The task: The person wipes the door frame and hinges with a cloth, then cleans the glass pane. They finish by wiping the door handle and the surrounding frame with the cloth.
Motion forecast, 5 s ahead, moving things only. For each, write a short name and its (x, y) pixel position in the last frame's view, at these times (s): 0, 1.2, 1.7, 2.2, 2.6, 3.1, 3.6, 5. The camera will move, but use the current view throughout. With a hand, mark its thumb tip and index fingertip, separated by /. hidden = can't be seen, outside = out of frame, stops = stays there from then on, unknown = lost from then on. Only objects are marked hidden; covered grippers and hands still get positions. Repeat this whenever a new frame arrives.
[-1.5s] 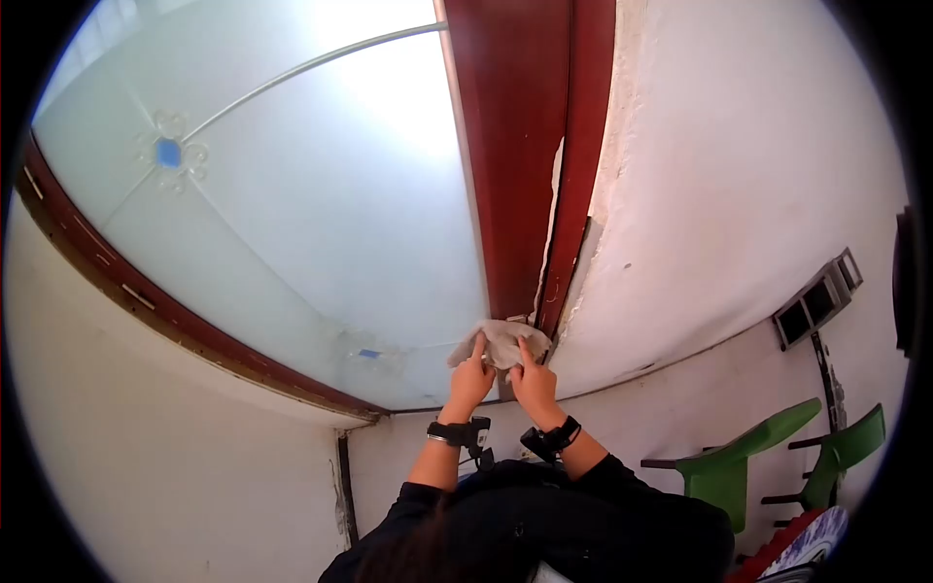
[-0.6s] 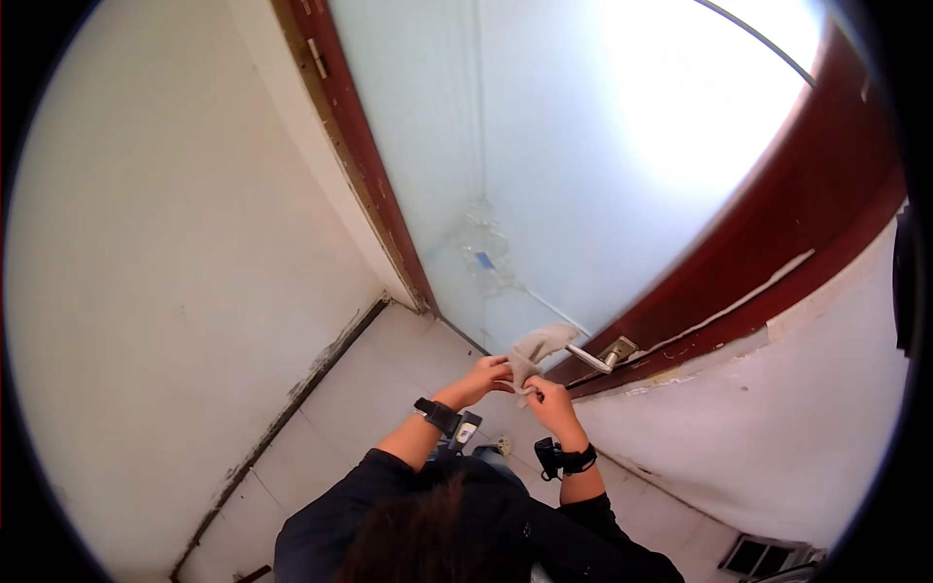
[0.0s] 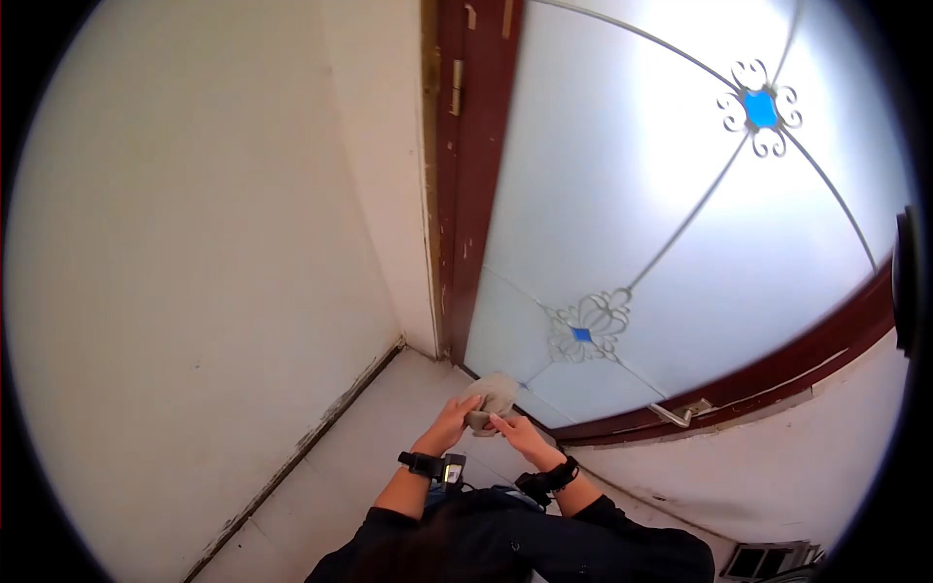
beige cleaning cloth: (491, 398) (437, 245) (455, 216) (494, 116) (504, 77) (479, 77) (483, 83) (510, 127)
left hand: (478, 397)/(488, 396) (433, 241)/(437, 240) (434, 199)/(445, 200) (438, 153)/(448, 118) (477, 162)/(480, 121) (477, 127)/(463, 92) (455, 114)/(450, 75) (487, 147)/(494, 117)
right hand: (489, 423)/(488, 426) (462, 262)/(441, 272) (485, 231)/(478, 233) (525, 116)/(543, 112) (467, 69)/(478, 66) (453, 85)/(461, 74) (463, 100)/(481, 85) (478, 143)/(506, 123)

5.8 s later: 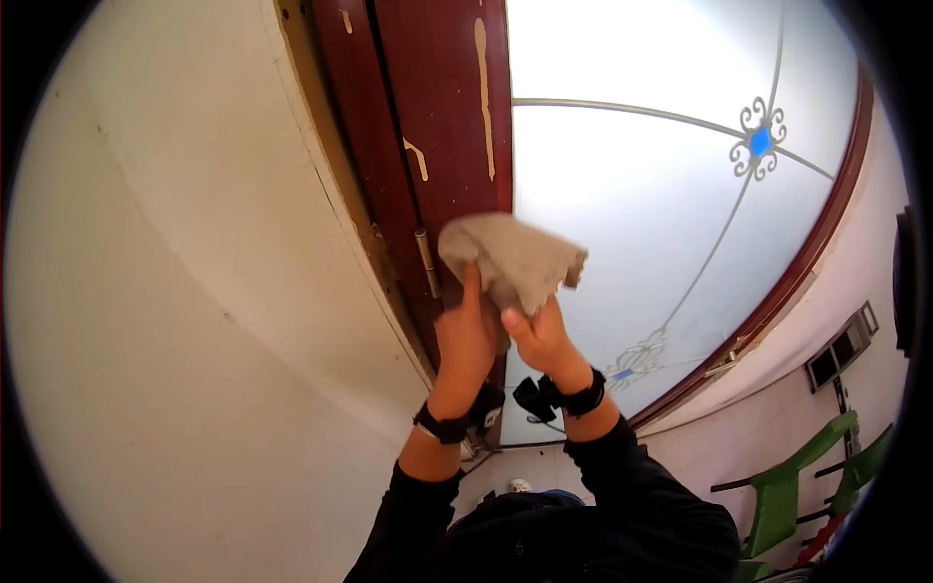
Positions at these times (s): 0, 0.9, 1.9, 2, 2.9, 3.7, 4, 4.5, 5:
beige cleaning cloth: (509, 258) (498, 177) (598, 101) (580, 146) (575, 123) (519, 344) (501, 318) (493, 315) (492, 315)
left hand: (488, 301)/(471, 258) (464, 221)/(440, 156) (555, 176)/(545, 93) (550, 208)/(545, 129) (540, 204)/(529, 128) (506, 380)/(504, 357) (473, 351)/(458, 323) (462, 350)/(445, 316) (465, 349)/(440, 316)
right hand: (501, 314)/(504, 261) (502, 248)/(511, 181) (563, 139)/(573, 108) (540, 209)/(559, 141) (538, 195)/(559, 113) (496, 369)/(500, 337) (482, 358)/(489, 321) (496, 345)/(492, 324) (502, 348)/(501, 322)

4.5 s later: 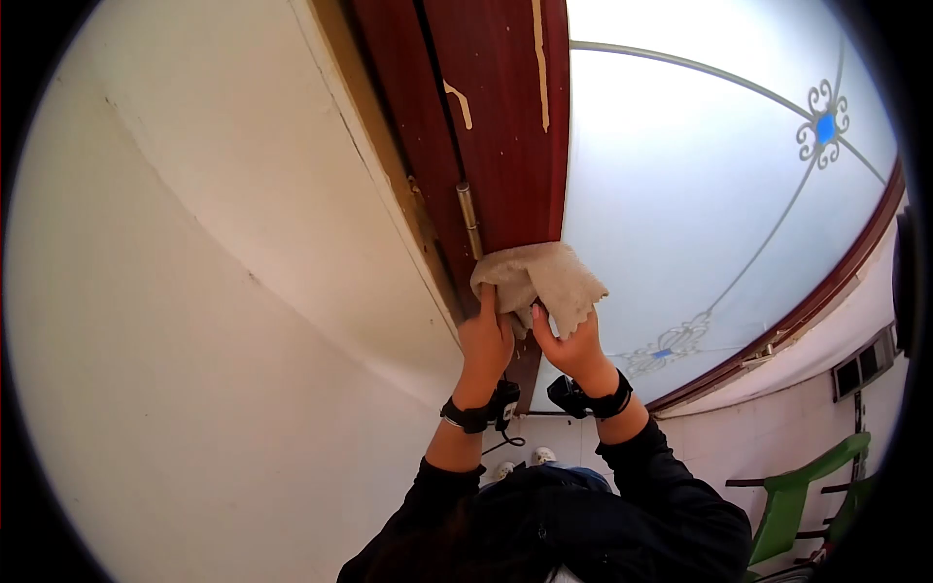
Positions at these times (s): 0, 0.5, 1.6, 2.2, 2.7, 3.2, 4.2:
beige cleaning cloth: (536, 281) (535, 282) (540, 317) (527, 354) (531, 319) (523, 356) (526, 332)
left hand: (501, 316)/(485, 279) (503, 315)/(480, 278) (505, 345)/(490, 314) (509, 372)/(508, 352) (515, 334)/(508, 318) (506, 358)/(505, 354) (504, 343)/(501, 347)
right hand: (538, 315)/(536, 292) (545, 318)/(546, 290) (541, 348)/(548, 320) (533, 369)/(539, 347) (533, 322)/(534, 317) (524, 355)/(523, 352) (533, 332)/(531, 329)

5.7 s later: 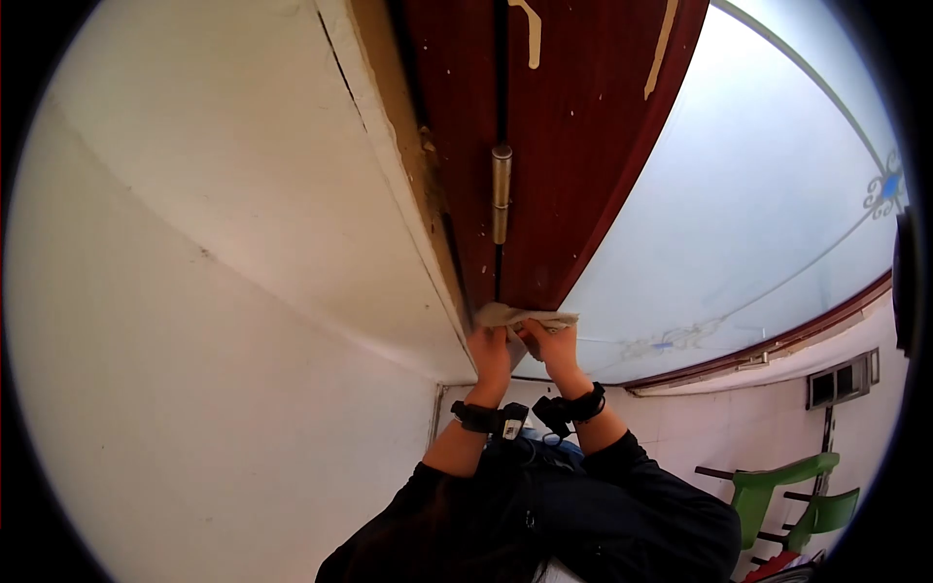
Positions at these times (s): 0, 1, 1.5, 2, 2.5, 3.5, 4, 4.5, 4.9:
beige cleaning cloth: (523, 318) (531, 299) (515, 333) (543, 278) (529, 306) (581, 289) (560, 321) (556, 330) (603, 252)
left hand: (501, 324)/(506, 321) (497, 301)/(505, 308) (494, 335)/(505, 337) (497, 272)/(519, 275) (497, 303)/(505, 315) (528, 284)/(542, 294) (527, 313)/(536, 320) (529, 326)/(539, 334) (544, 259)/(563, 250)
right hand: (528, 319)/(529, 317) (533, 301)/(536, 308) (517, 333)/(523, 333) (555, 277)/(550, 283) (533, 305)/(531, 313) (546, 317)/(559, 287) (547, 344)/(551, 325) (546, 356)/(554, 328) (595, 305)/(592, 261)

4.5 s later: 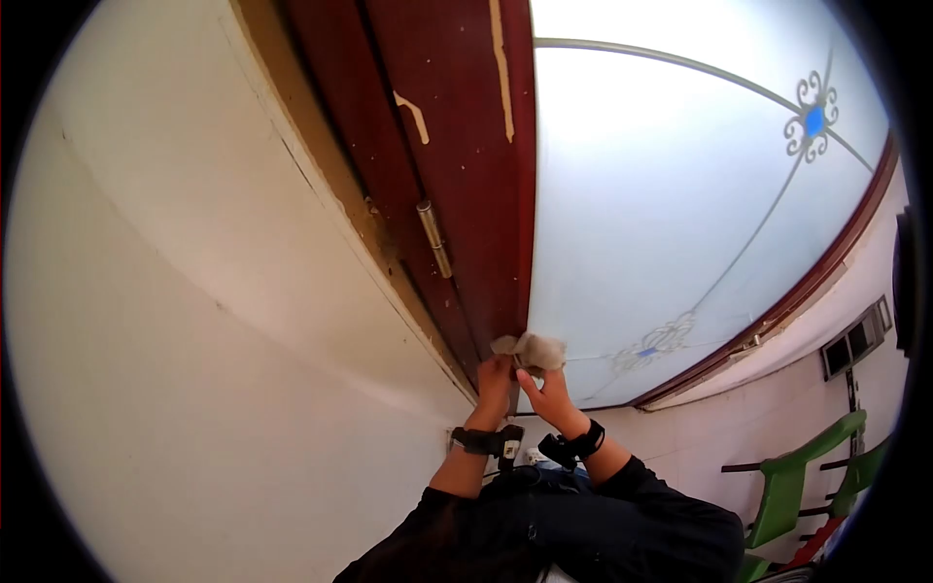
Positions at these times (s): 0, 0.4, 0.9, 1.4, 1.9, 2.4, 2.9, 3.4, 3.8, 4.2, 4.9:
beige cleaning cloth: (529, 351) (532, 268) (533, 349) (585, 313) (596, 304) (592, 309) (599, 304) (604, 299) (599, 303) (596, 308) (591, 314)
left hand: (506, 353)/(517, 359) (486, 284)/(503, 274) (507, 355)/(515, 364) (539, 336)/(553, 327) (547, 341)/(554, 322) (540, 348)/(544, 326) (543, 361)/(552, 335) (549, 362)/(554, 334) stops
right hand: (521, 374)/(525, 349) (526, 311)/(519, 276) (519, 370)/(521, 352) (555, 333)/(572, 309) (559, 323)/(588, 294) (552, 332)/(578, 304) (555, 321)/(589, 290) (555, 319)/(591, 289) (549, 325)/(583, 295) (547, 329)/(585, 297) (546, 333)/(585, 303)

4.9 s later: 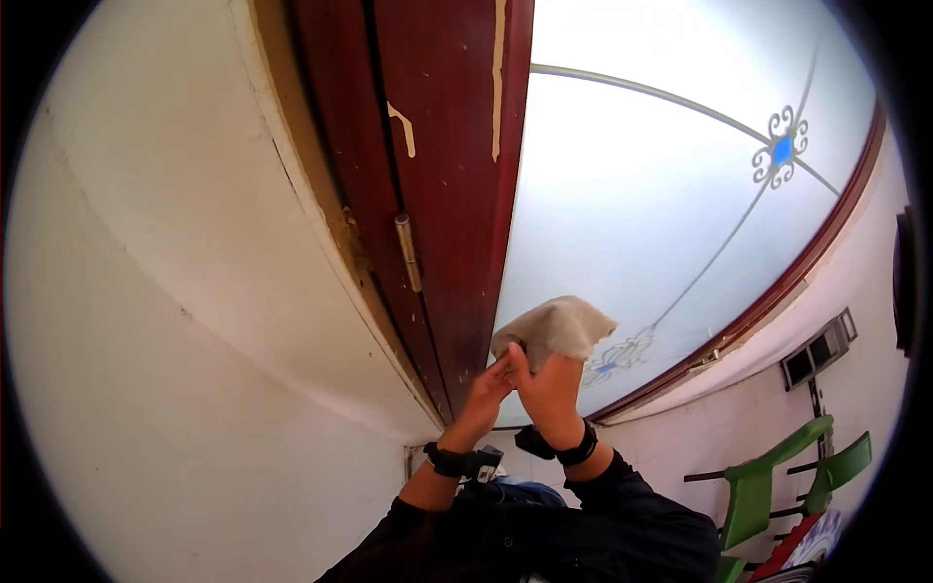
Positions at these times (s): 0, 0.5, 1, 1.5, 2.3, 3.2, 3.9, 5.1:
beige cleaning cloth: (555, 329) (554, 293) (536, 288) (522, 314) (349, 414) (441, 336) (429, 233) (483, 310)
left hand: (517, 373)/(520, 348) (509, 375)/(510, 347) (495, 374)/(498, 347) (486, 385)/(493, 366) (337, 456)/(322, 432) (419, 408)/(388, 367) (425, 256)/(391, 224) (463, 341)/(449, 321)
right hand: (513, 347)/(551, 319) (486, 330)/(528, 294) (468, 328)/(502, 304) (471, 338)/(497, 311) (393, 414)/(385, 420) (485, 367)/(480, 339) (475, 243)/(475, 221) (530, 307)/(528, 294)

